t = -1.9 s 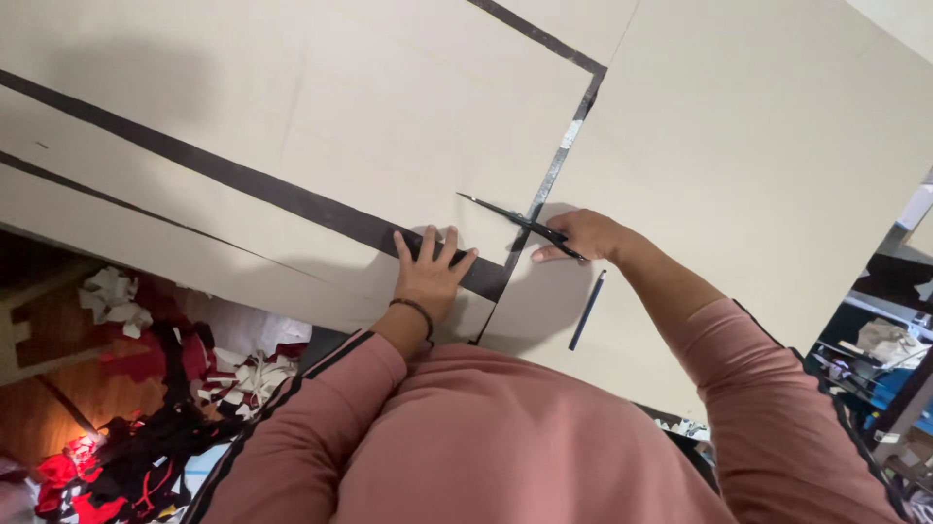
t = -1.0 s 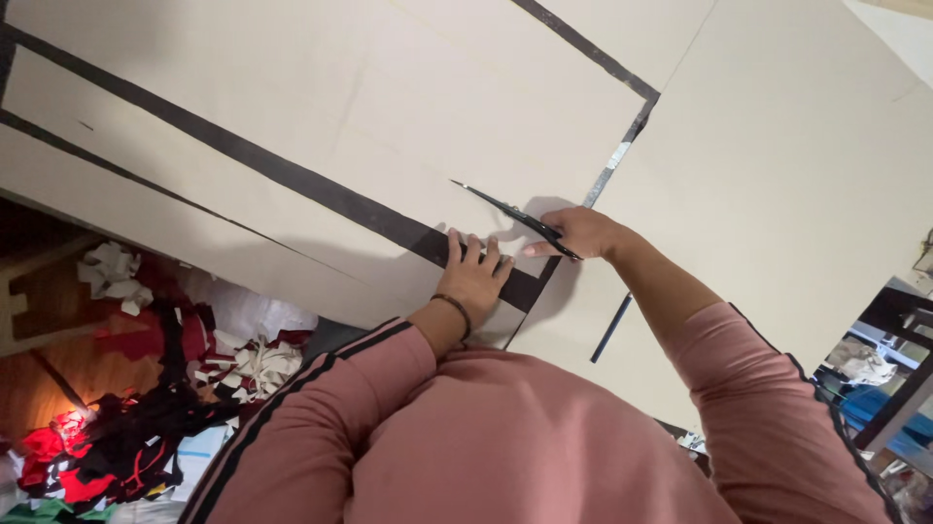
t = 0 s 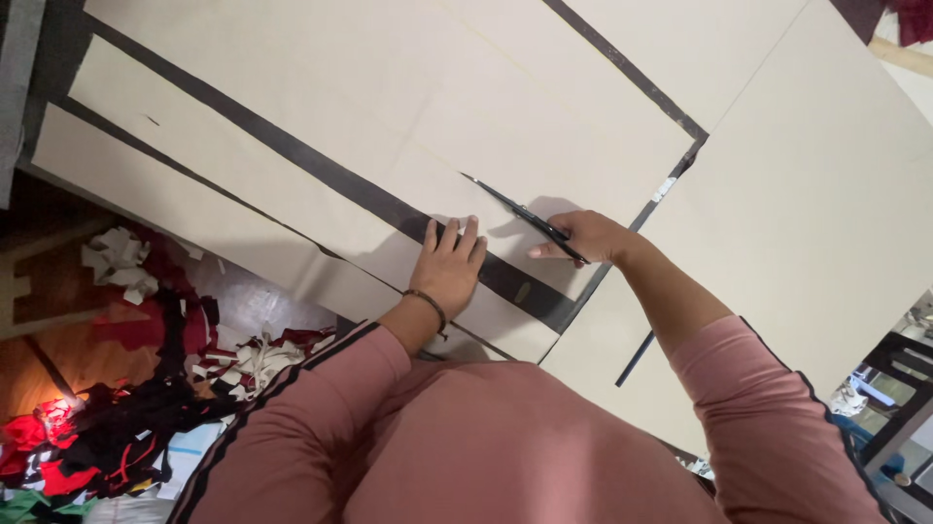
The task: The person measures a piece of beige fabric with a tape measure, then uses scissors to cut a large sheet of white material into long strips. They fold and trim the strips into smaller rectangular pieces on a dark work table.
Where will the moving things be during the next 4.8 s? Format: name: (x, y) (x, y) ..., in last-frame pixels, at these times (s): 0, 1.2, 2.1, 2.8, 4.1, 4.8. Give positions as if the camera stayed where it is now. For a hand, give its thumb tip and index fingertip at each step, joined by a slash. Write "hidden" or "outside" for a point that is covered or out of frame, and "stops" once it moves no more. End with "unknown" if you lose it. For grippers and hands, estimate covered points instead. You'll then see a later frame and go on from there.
black scissors: (531, 218) (470, 182) (420, 146) (369, 119) (278, 64) (229, 29)
left hand: (473, 274)/(483, 242) (402, 180)/(339, 127) (399, 188)/(337, 128) (397, 186)/(335, 127) (268, 89)/(182, 36) (265, 87)/(187, 41)
right hand: (530, 257)/(558, 254) (468, 224)/(500, 219) (416, 189)/(450, 189) (364, 161)/(401, 160) (276, 108)/(320, 112) (224, 78)/(273, 82)

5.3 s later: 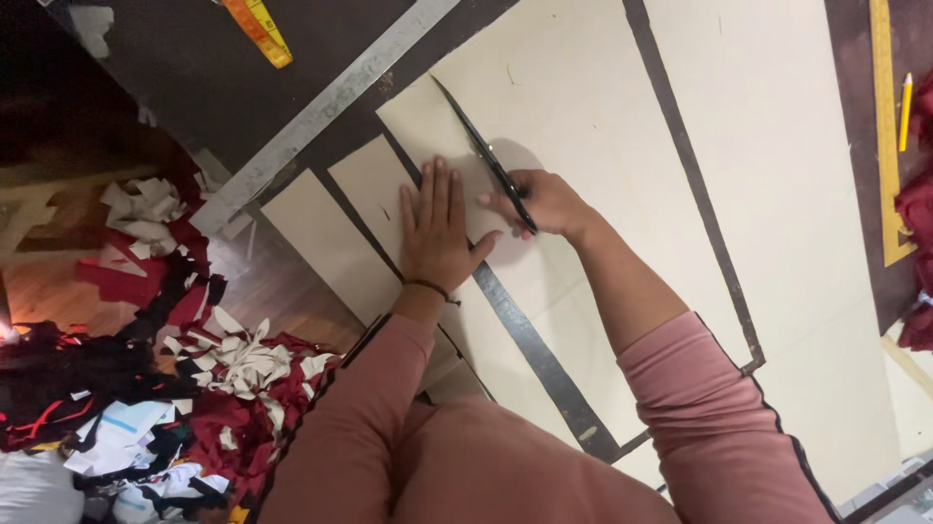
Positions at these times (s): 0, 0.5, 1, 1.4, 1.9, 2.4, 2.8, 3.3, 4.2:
black scissors: (491, 160) (508, 166) (643, 444) (675, 467) (701, 466) (691, 463) (689, 454) (683, 440) (670, 415)
wide beige fabric panel: (580, 182) (580, 182) (580, 182) (595, 214) (582, 220) (561, 227) stops
long beige fabric strip: hidden hidden (478, 265) (463, 269) (454, 273) stops
left hand: (500, 234)/(457, 172) (502, 235)/(458, 173) (491, 254)/(482, 194) (564, 325)/(581, 299) (614, 438)/(639, 414) (608, 447)/(630, 422) (610, 447)/(636, 429) (605, 445)/(635, 429) (601, 443)/(632, 428)
right hand: (477, 204)/(505, 214) (490, 217)/(514, 220) (614, 441)/(632, 443) (652, 482)/(643, 484) (691, 492)/(693, 493) (685, 488)/(688, 485) (681, 481)/(690, 479) (678, 470)/(687, 466) (662, 445)/(675, 444)

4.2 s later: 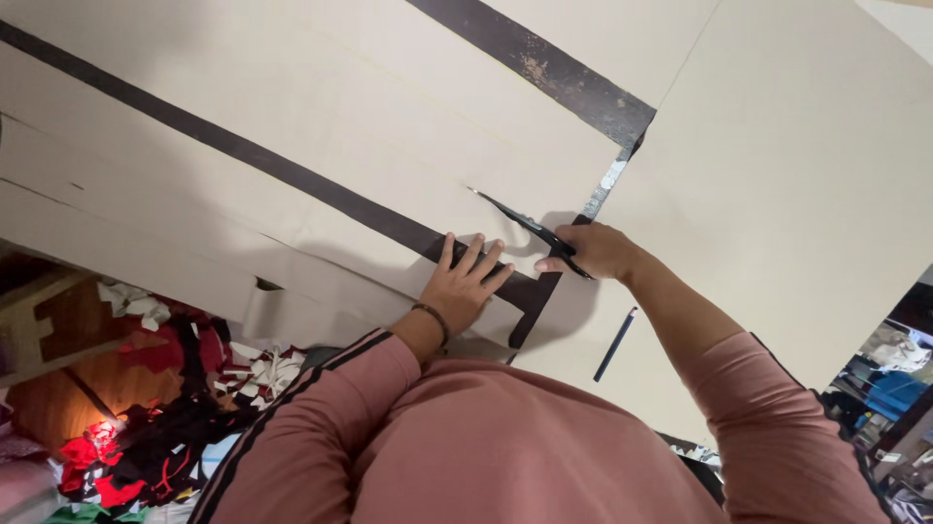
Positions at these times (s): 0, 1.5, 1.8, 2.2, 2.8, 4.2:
black scissors: (536, 230) (475, 193) (453, 178) (427, 171) (372, 150) (296, 109)
left hand: (489, 299)/(511, 267) (485, 283)/(490, 250) (391, 185)/(326, 134) (392, 190)/(326, 136) (388, 193)/(324, 134) (270, 139)/(183, 71)
right hand: (535, 267)/(567, 261) (478, 233)/(508, 224) (454, 219)/(488, 210) (417, 210)/(457, 199) (361, 201)/(408, 191) (298, 158)/(338, 151)

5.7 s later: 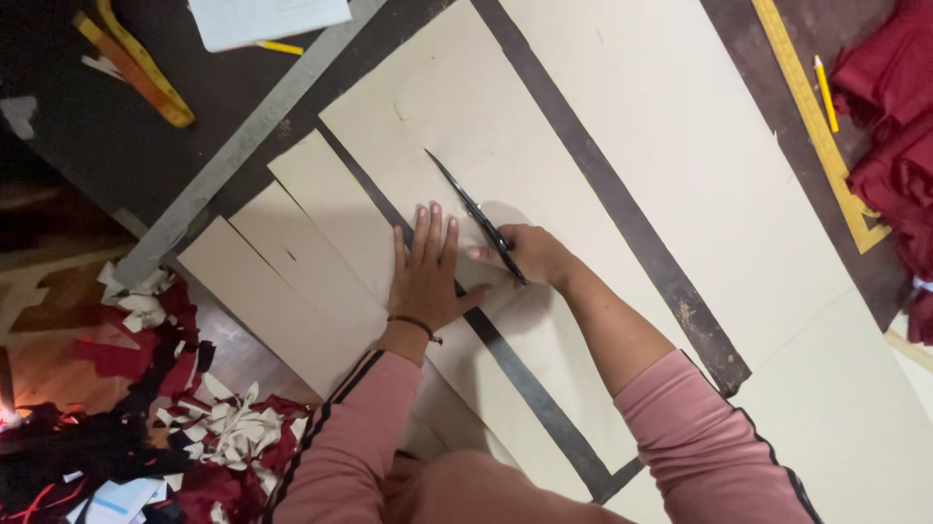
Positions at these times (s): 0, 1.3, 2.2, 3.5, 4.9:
black scissors: (481, 218) (436, 164) (489, 182) (709, 497) (689, 464)
left hand: (489, 290)/(455, 217) (486, 287)/(455, 222) (485, 290)/(466, 225) (615, 471)/(637, 441) (612, 473)/(634, 445)
right hand: (464, 256)/(497, 264) (414, 203)/(457, 218) (467, 235)/(494, 237) outside (685, 501)/(697, 496)

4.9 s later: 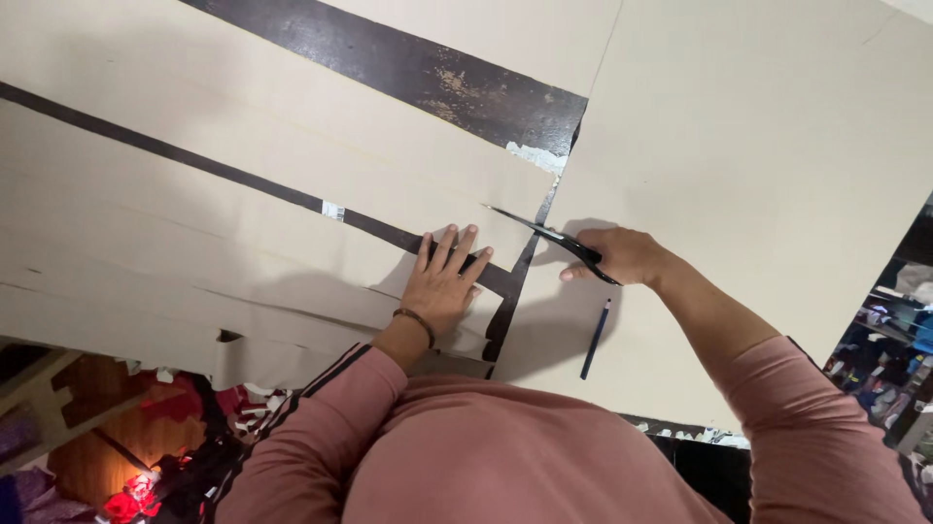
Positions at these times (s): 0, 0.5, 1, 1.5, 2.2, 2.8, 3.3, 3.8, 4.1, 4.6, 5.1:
black scissors: (557, 237) (543, 231) (517, 222) (496, 214) (461, 197) (436, 190) (385, 170) (351, 159) (314, 150) (278, 138) (267, 131)
left hand: (477, 290)/(490, 251) (476, 291)/(489, 253) (474, 292)/(488, 253) (475, 292)/(487, 253) (478, 294)/(487, 254) (413, 229)/(384, 196) (366, 198)/(292, 152) (367, 202)/(291, 152) (362, 197)/(288, 149) (334, 190)/(276, 145) (245, 151)/(152, 103)
right hand: (560, 276)/(586, 263) (545, 269)/(572, 256) (514, 263)/(545, 249) (497, 253)/(529, 242) (473, 237)/(499, 226) (436, 230)/(476, 216) (387, 216)/(428, 203) (346, 210)/(390, 193) (308, 204)/(354, 187) (264, 190)/(315, 176) (259, 176)/(309, 166)

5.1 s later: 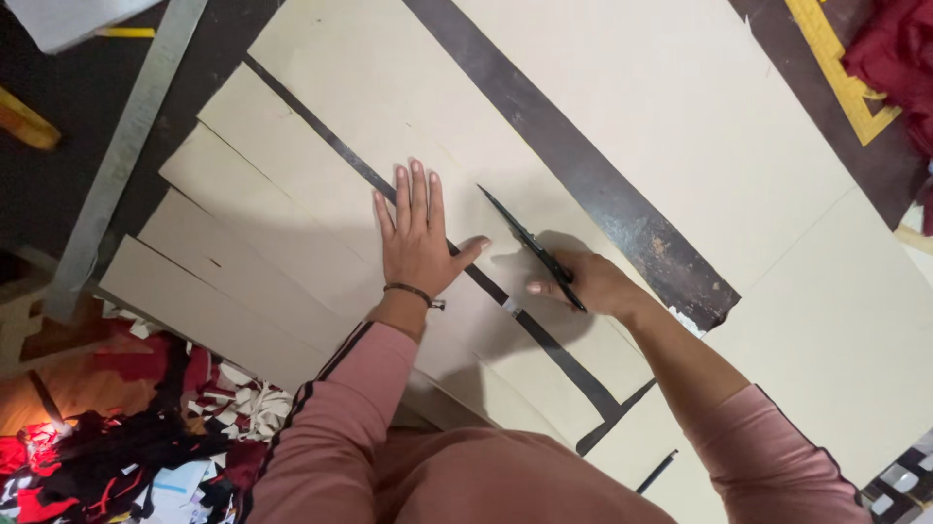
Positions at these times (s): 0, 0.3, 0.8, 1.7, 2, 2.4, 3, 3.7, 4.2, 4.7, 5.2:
black scissors: (535, 247) (519, 230) (494, 209) (463, 169) (453, 165) (429, 139) (413, 121) (389, 96) (371, 76) (469, 68) (703, 211)
left hand: (487, 242)/(436, 175) (488, 242)/(435, 172) (486, 243)/(440, 173) (418, 163)/(356, 103) (412, 157)/(345, 90) (412, 159)/(344, 87) (414, 159)/(345, 86) (413, 162)/(348, 90) (409, 155)/(345, 89) (411, 156)/(348, 90) (347, 93)/(369, 65)
right hand: (518, 286)/(553, 288) (498, 273)/(538, 276) (479, 252)/(519, 256) (453, 220)/(494, 223) (438, 212)/(482, 215) (414, 187)/(461, 194) (397, 164)/(442, 170) (370, 136)/(419, 147) (358, 123)/(400, 128) (465, 133)/(508, 117) (669, 265)/(712, 255)

